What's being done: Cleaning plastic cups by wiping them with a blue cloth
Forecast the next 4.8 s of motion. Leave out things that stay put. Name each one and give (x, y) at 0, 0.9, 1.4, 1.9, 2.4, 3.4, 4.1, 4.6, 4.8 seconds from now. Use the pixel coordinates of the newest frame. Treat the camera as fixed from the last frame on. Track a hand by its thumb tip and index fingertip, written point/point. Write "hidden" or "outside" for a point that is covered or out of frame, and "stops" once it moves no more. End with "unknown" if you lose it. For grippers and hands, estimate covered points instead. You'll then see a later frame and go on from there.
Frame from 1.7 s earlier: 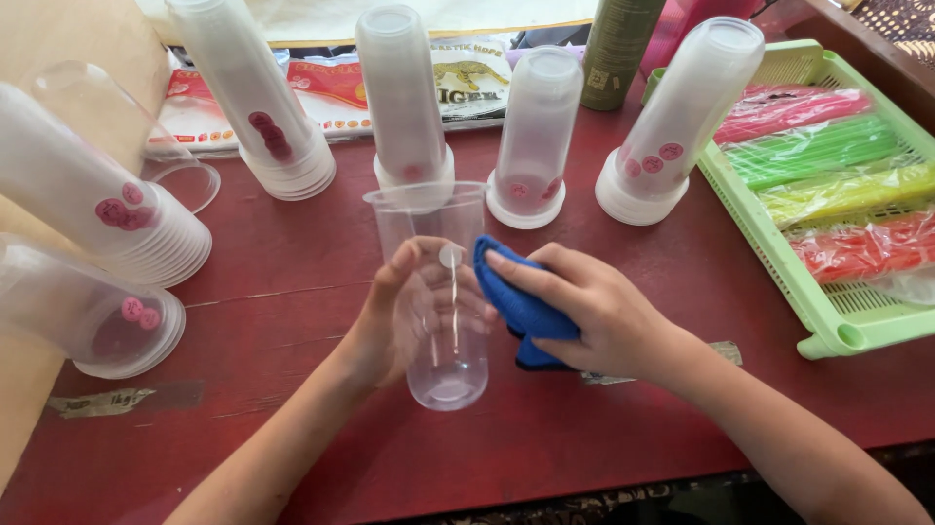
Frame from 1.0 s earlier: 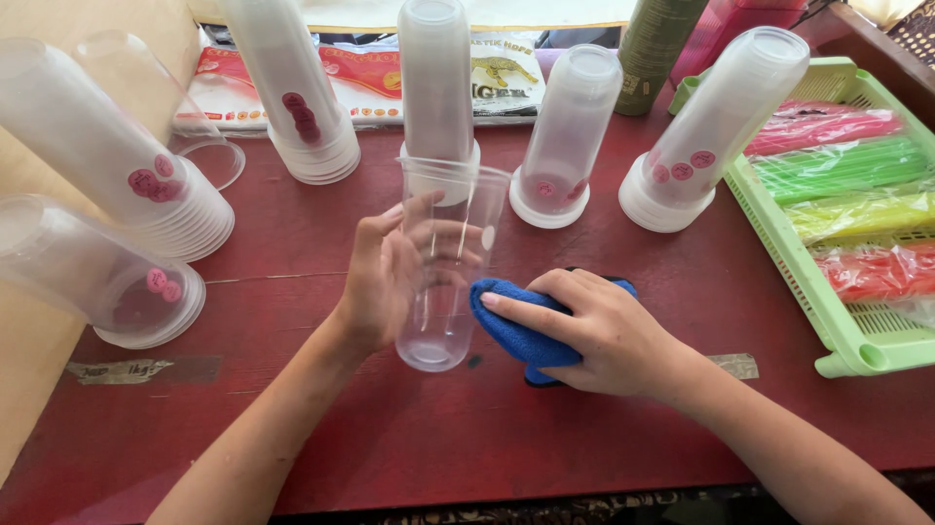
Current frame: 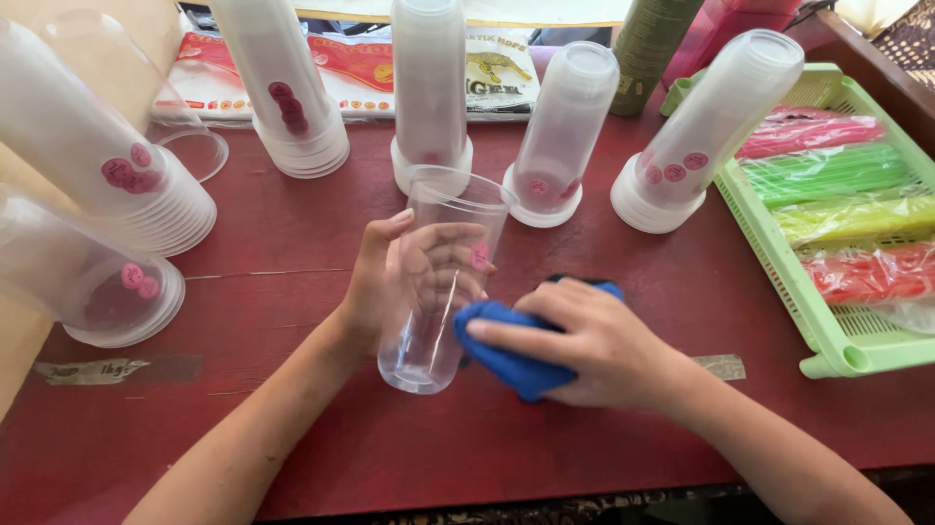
clear plastic cup with pink sticker: (438, 283) (462, 300) (458, 292) (442, 275) (465, 297) (463, 299) (466, 302) (451, 287) (452, 285)
blue cloth: (526, 346) (559, 288) (559, 319) (530, 354) (553, 297) (559, 286) (564, 285) (526, 355) (532, 337)
left hand: (405, 212)/(482, 234) (442, 232)/(500, 252) (432, 221)/(493, 242) (408, 209)/(476, 230) (434, 225)/(500, 247) (437, 229)/(498, 246) (443, 230)/(500, 248) (424, 217)/(480, 235) (426, 217)/(480, 233)
right hand: (521, 384)/(477, 325) (548, 314)/(535, 244) (541, 327)/(514, 262) (523, 375)/(488, 319) (539, 317)/(525, 248) (546, 314)/(531, 243) (545, 305)/(539, 233) (518, 373)/(481, 327) (520, 355)/(493, 294)

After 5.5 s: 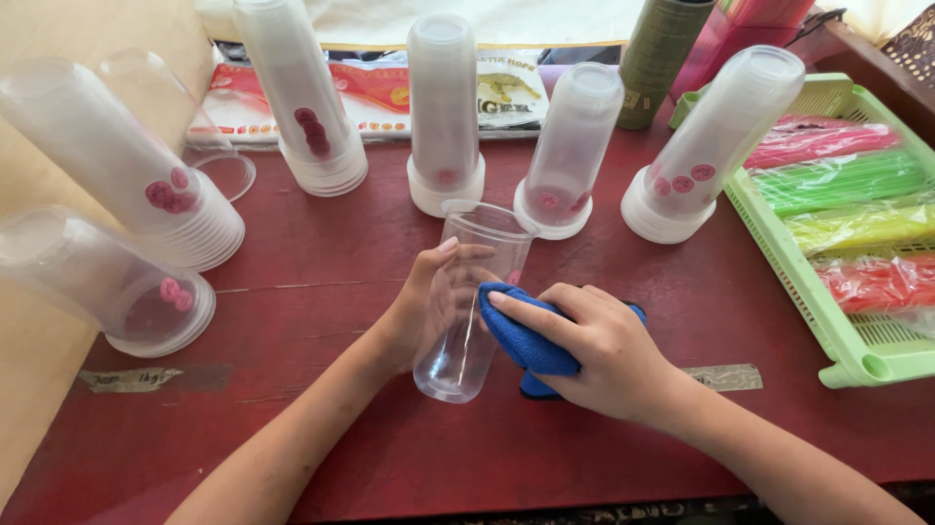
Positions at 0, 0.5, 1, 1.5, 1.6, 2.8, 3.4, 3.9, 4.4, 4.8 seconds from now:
blue cloth: (539, 338) (537, 338) (559, 302) (530, 366) (527, 370) (534, 380) (564, 305) (540, 406) (561, 304) (538, 404)
left hand: (450, 235)/(497, 249) (449, 236)/(496, 251) (460, 242)/(501, 259) (466, 242)/(504, 259) (467, 243)/(506, 259) (461, 246)/(502, 263) (474, 253)/(511, 260) (479, 254)/(499, 260) (480, 253)/(510, 263) (478, 247)/(502, 265)
right hand: (525, 351)/(498, 298) (525, 352)/(501, 299) (553, 307)/(530, 244) (520, 385)/(479, 339) (521, 392)/(476, 347) (543, 393)/(478, 345) (566, 320)/(536, 247) (531, 415)/(468, 383) (553, 313)/(533, 242) (532, 422)/(469, 385)

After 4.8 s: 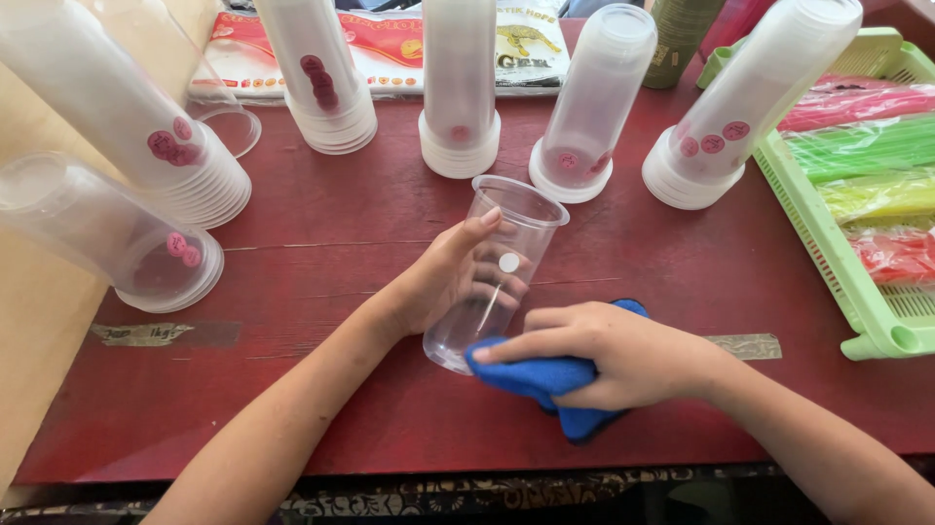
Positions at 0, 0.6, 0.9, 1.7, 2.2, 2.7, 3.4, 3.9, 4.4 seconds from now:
clear plastic cup with pink sticker: (489, 274) (494, 283) (494, 278) (492, 277) (491, 284) (492, 280) (494, 281) (491, 277) (507, 284)
blue cloth: (554, 373) (575, 281) (533, 387) (548, 367) (576, 273) (567, 309) (568, 365) (556, 370) (588, 270)
left hand: (495, 211)/(517, 232) (503, 222)/(533, 232) (499, 219)/(523, 234) (481, 202)/(519, 230) (482, 206)/(519, 229) (480, 206)/(511, 228) (480, 206)/(508, 228) (476, 201)/(509, 242) (512, 228)/(536, 234)
right hand: (547, 391)/(482, 353) (565, 298)/(537, 227) (530, 409)/(468, 371) (545, 395)/(484, 341) (554, 290)/(533, 231) (550, 323)/(523, 258) (556, 374)/(499, 318) (549, 376)/(482, 341) (569, 293)/(555, 214)

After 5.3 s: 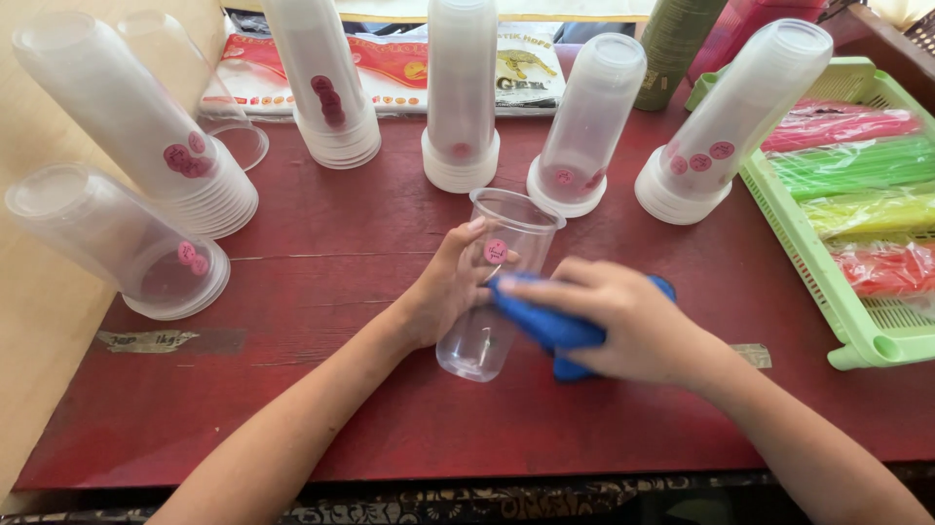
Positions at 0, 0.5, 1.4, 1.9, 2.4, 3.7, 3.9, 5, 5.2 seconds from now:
blue cloth: (570, 324) (552, 351) (576, 271) (585, 269) (590, 272) (601, 281) (597, 282) (588, 277) (581, 273)
left hand: (482, 221)/(521, 227) (482, 214)/(512, 218) (489, 228)/(515, 217) (476, 222)/(518, 224) (536, 280)/(485, 182) (544, 292)/(495, 182) (534, 313)/(520, 202) (528, 286)/(491, 190) (519, 268)/(516, 208)
right hand: (557, 340)/(507, 285) (543, 362)/(496, 312) (560, 234)/(556, 188) (565, 226)/(560, 198) (578, 232)/(577, 208) (572, 238)/(574, 214) stops

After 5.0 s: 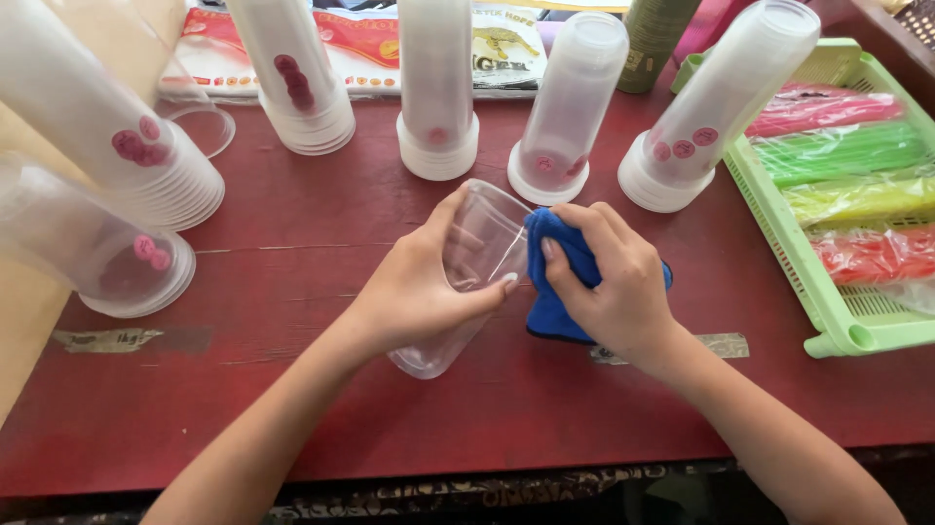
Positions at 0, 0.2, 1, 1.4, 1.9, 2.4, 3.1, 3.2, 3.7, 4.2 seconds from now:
clear plastic cup with pink sticker: (460, 281) (458, 282) (429, 236) (450, 265) (365, 187) (371, 188) (363, 183) (352, 181) (442, 222) (514, 245)
blue cloth: (573, 277) (565, 273) (578, 260) (587, 259) (524, 298) (517, 295) (496, 325) (535, 337) stops
left hand: (510, 288)/(472, 185) (500, 270)/(499, 204) (387, 185)/(472, 180) (416, 210)/(519, 202) (310, 146)/(410, 137) (316, 144)/(418, 141) (304, 140)/(409, 132) (292, 139)/(400, 126) (413, 194)/(445, 156) (491, 277)/(488, 190)
right hand: (550, 242)/(553, 218) (553, 239)/(553, 215) (599, 190)/(590, 175) (617, 208)/(622, 173) (520, 337)/(495, 246) (548, 376)/(508, 299) (576, 362)/(488, 300) (517, 389)/(455, 321) (498, 378)/(445, 311) (501, 311)/(513, 222)

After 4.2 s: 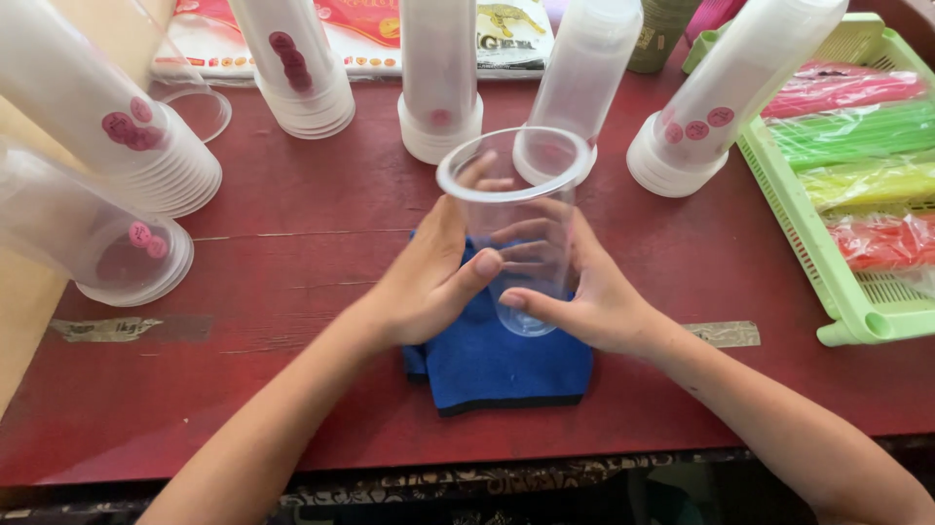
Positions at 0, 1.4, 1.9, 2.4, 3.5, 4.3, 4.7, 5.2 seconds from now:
clear plastic cup with pink sticker: (522, 233) (527, 250) (564, 229) (556, 232) (513, 240) (541, 250) (535, 249) (547, 248)
left hand: (498, 267)/(495, 174) (519, 350)/(522, 224) (524, 351)/(506, 220) (523, 356)/(506, 223) (508, 290)/(459, 213) (516, 292)/(485, 214) (512, 292)/(478, 216) (517, 295)/(488, 212)
right hand: (508, 301)/(520, 209) (496, 319)/(522, 219) (515, 300)/(547, 206) (515, 298)/(540, 206) (587, 268)/(541, 181) (590, 299)/(554, 203) (570, 300)/(553, 204) (552, 288)/(565, 207)

